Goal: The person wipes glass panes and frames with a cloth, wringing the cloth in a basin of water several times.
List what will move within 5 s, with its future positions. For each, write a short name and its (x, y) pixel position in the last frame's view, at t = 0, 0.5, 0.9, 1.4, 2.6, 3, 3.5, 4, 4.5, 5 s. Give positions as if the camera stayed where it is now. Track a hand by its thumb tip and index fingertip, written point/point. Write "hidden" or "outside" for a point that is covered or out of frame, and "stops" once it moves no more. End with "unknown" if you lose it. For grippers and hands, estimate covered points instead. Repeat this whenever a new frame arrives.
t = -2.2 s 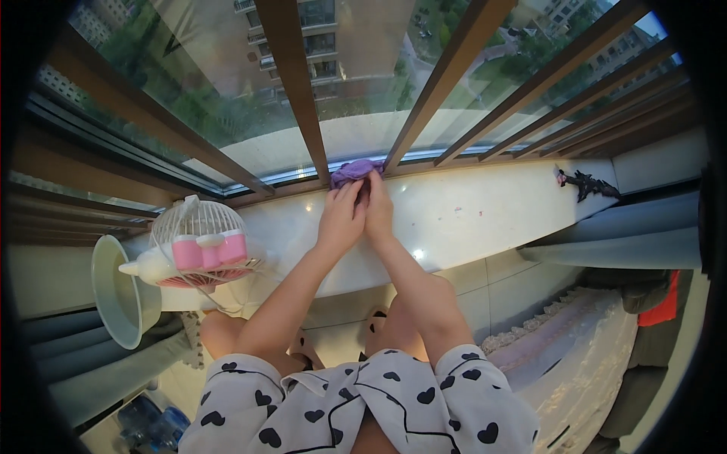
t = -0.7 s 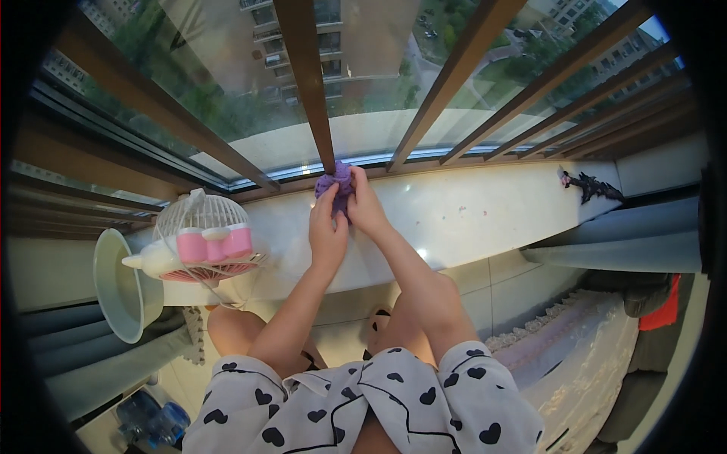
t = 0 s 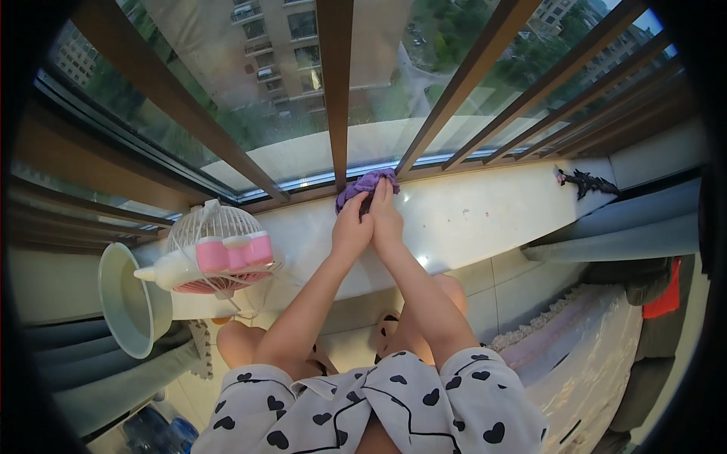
purple cleaning cloth: (367, 186) (364, 196) (389, 211) (594, 11) hidden (507, 12) (398, 155) (388, 174) (537, 41) hidden
left hand: (364, 213)/(364, 192) (366, 206)/(362, 187) (369, 210)/(383, 208) outside unknown
right hand: (370, 206)/(385, 178) (383, 210)/(382, 194) (414, 233)/(402, 214) (632, 96)/(652, 90) unknown

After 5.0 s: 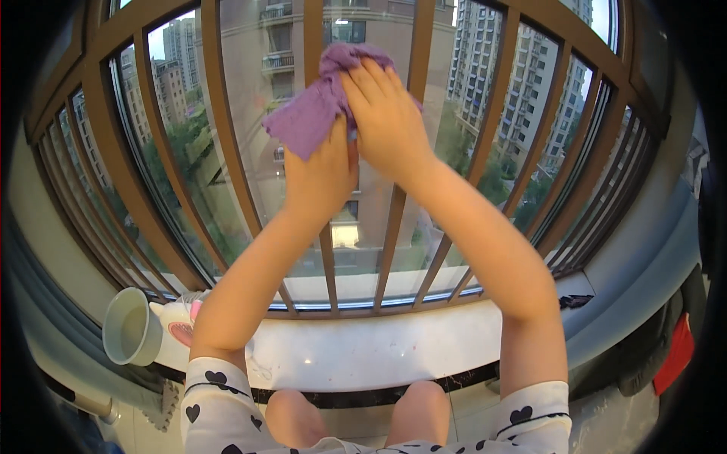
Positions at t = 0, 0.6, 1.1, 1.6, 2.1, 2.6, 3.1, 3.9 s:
purple cleaning cloth: (334, 94) (341, 26) (343, 216) (347, 293) (350, 314) (346, 318) (362, 318) (355, 319)
left hand: (348, 144)/(346, 113) (363, 64)/(364, 46) (336, 244)/(352, 230) (347, 311)/(353, 297) (356, 328)/(356, 317) (352, 335)/(351, 324) (367, 327)/(369, 314) (356, 337)/(351, 318)
right hand: (355, 116)/(345, 76) (379, 43)/(385, 15) (375, 239)/(369, 212) (361, 310)/(362, 291) (359, 325)/(359, 310) (353, 328)/(352, 315) (374, 336)/(376, 321) (369, 334)/(367, 316)

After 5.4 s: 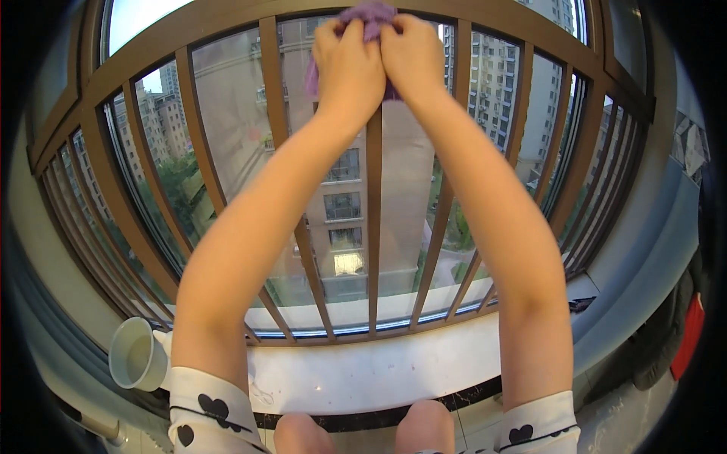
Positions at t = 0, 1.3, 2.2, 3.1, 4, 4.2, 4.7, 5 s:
purple cleaning cloth: (366, 25) (372, 332) (385, 306) (406, 73) (408, 218) (400, 268) (394, 309) (391, 323)
left hand: (368, 41)/(358, 28) (366, 339)/(366, 329) (388, 322)/(372, 301) (389, 171)/(400, 128) (390, 265)/(404, 240) (381, 311)/(388, 291) (366, 337)/(366, 319) (372, 338)/(378, 328)
right hand: (384, 26)/(386, 28) (375, 331)/(375, 328) (396, 298)/(394, 292) (388, 87)/(387, 54) (397, 233)/(412, 204) (390, 284)/(397, 268) (383, 311)/(393, 303) (389, 324)/(392, 323)

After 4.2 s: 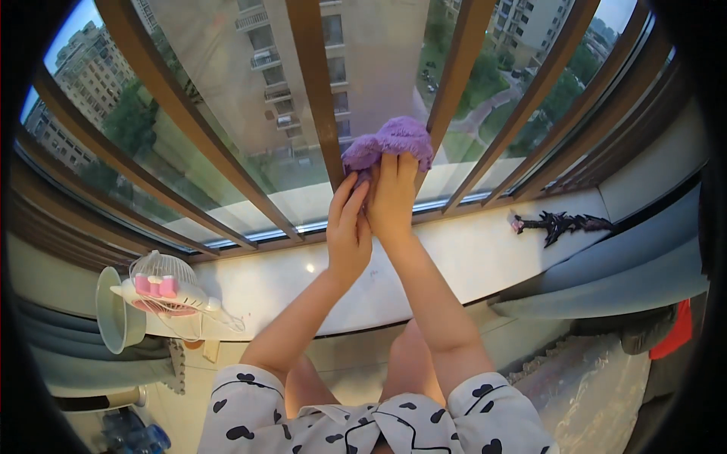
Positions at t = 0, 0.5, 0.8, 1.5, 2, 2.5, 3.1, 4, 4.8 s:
purple cleaning cloth: (387, 148) (379, 201) (376, 216) (379, 216) (361, 218) (383, 228) (377, 226) (360, 232) (414, 201)
left hand: (359, 212)/(368, 183) (343, 242)/(342, 215) (351, 240)/(359, 224) (355, 238)/(365, 230) (348, 257)/(356, 247) (359, 251)/(363, 241) (376, 246)/(374, 232) (362, 257)/(360, 245) (396, 231)/(390, 209)
right hand: (372, 170)/(383, 146) (364, 205)/(378, 192) (374, 216)/(378, 214) (374, 213)/(371, 212) (352, 225)/(352, 218) (375, 239)/(383, 221) (374, 241)/(379, 228) (364, 248)/(360, 227) (406, 221)/(420, 197)

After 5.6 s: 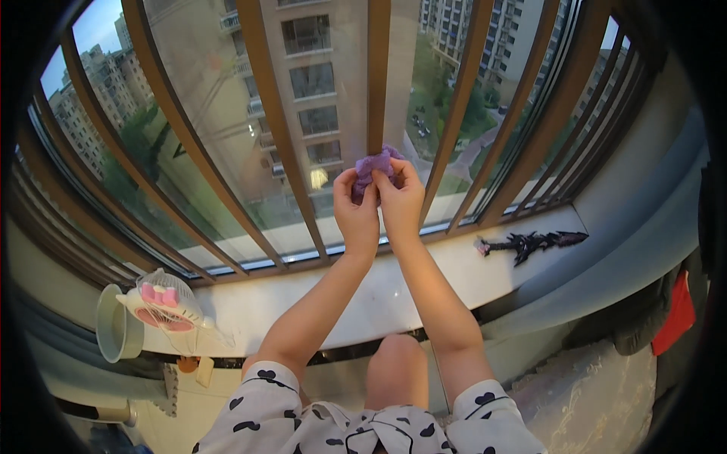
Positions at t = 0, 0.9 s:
purple cleaning cloth: (376, 169) outside
left hand: (372, 182)/(363, 171) outside
right hand: (378, 170)/(382, 164) outside

